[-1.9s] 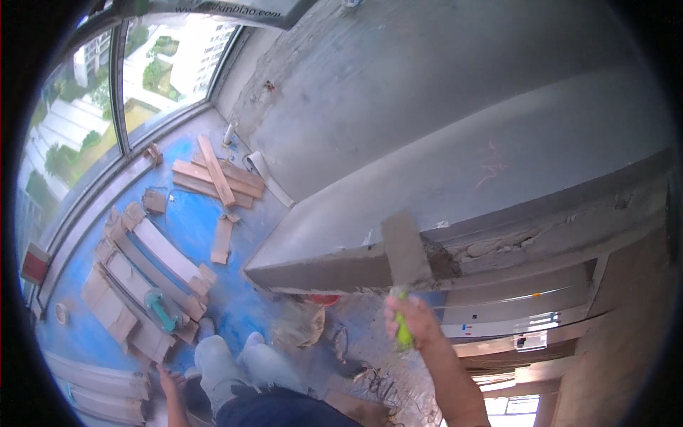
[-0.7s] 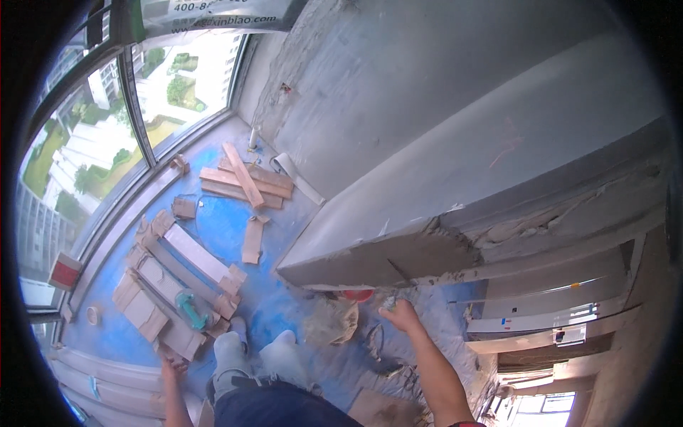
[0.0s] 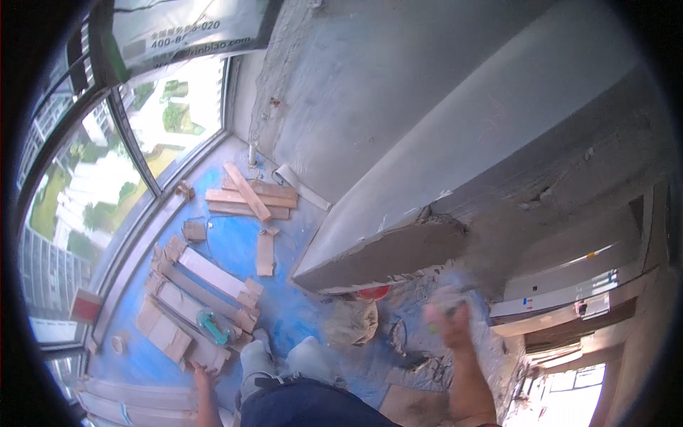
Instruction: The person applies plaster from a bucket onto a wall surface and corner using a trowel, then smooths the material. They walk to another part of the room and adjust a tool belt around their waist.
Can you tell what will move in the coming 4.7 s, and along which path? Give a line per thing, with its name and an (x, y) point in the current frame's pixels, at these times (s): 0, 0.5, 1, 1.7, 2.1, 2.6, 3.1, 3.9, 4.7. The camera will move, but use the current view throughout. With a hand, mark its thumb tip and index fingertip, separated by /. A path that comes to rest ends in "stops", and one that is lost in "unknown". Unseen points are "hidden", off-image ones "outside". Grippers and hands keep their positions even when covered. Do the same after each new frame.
plastering trowel with green handle: (452, 290) (352, 240) (394, 237) (395, 171) (375, 273) (415, 295) (450, 295) (363, 389) (265, 413)
left hand: (192, 358)/(205, 364) (164, 373)/(174, 377) (176, 354)/(188, 358) (167, 352)/(180, 354) (173, 334)/(185, 339) (176, 323)/(183, 330) (165, 344)/(174, 350) (178, 345)/(179, 347) (319, 306)/(313, 301)
right hand: (429, 308)/(436, 301) (323, 262)/(326, 277) (354, 277)/(354, 284) (360, 184)/(353, 205) (358, 311)/(365, 301) (407, 306)/(412, 299) (427, 314)/(426, 316) (353, 405)/(355, 408) (260, 414)/(251, 413)

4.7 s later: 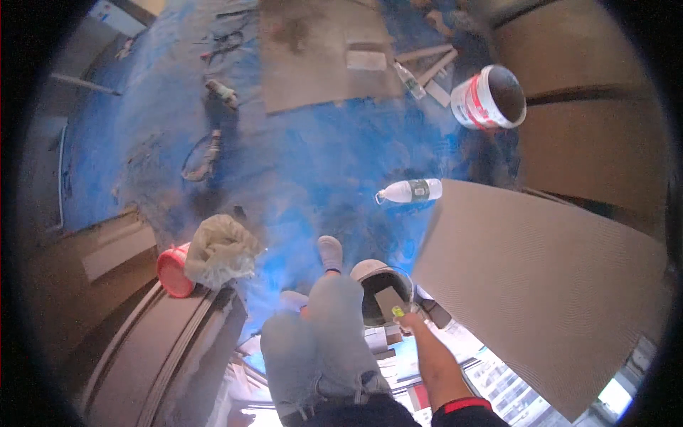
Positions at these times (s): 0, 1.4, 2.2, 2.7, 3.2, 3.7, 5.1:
plastering trowel with green handle: (392, 305) hidden outside outside outside hidden outside
white plaster bucket with wire handle: (382, 294) hidden outside hidden hidden hidden outside
left hand: (243, 409)/(245, 403) (145, 112)/(153, 112) outside unknown
right hand: (393, 319)/(397, 324) (403, 16)/(407, 23) outside unknown

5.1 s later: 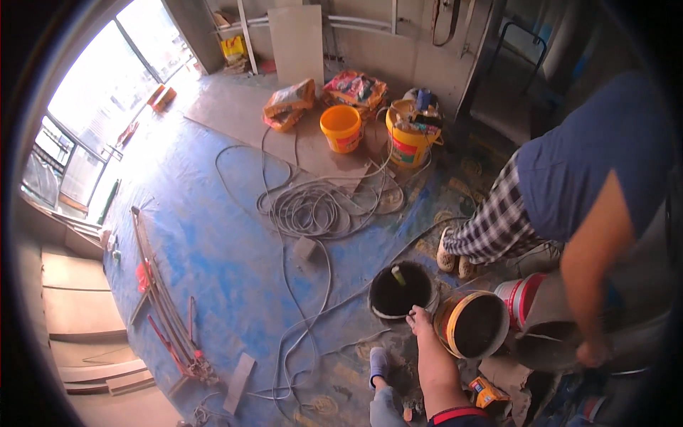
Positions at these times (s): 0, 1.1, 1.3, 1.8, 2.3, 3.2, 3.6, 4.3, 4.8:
white plaster bucket with wire handle: (402, 292) (391, 308) stops
right hand: (412, 307)/(412, 309) (367, 421)/(366, 420) outside outside outside outside outside outside outside

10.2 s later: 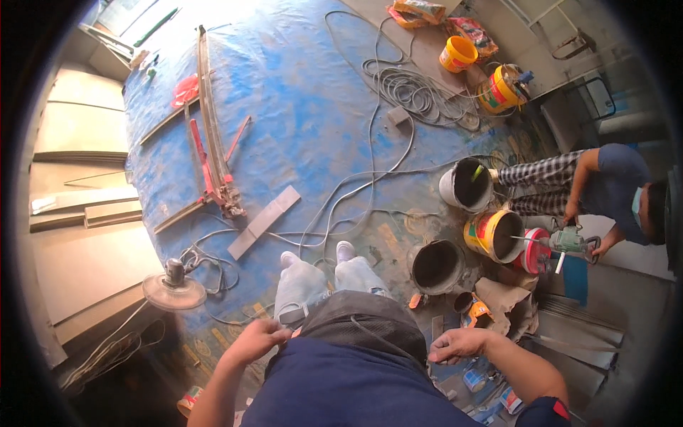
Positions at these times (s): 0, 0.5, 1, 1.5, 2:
left hand: (289, 332)/(285, 335) (355, 330)/(347, 321) (355, 337)/(348, 331) (363, 350)/(362, 336) (362, 356)/(365, 347)
right hand: (433, 355)/(441, 360) (405, 340)/(408, 323) (418, 362)/(413, 356) (408, 346)/(419, 318) (395, 344)/(416, 322)

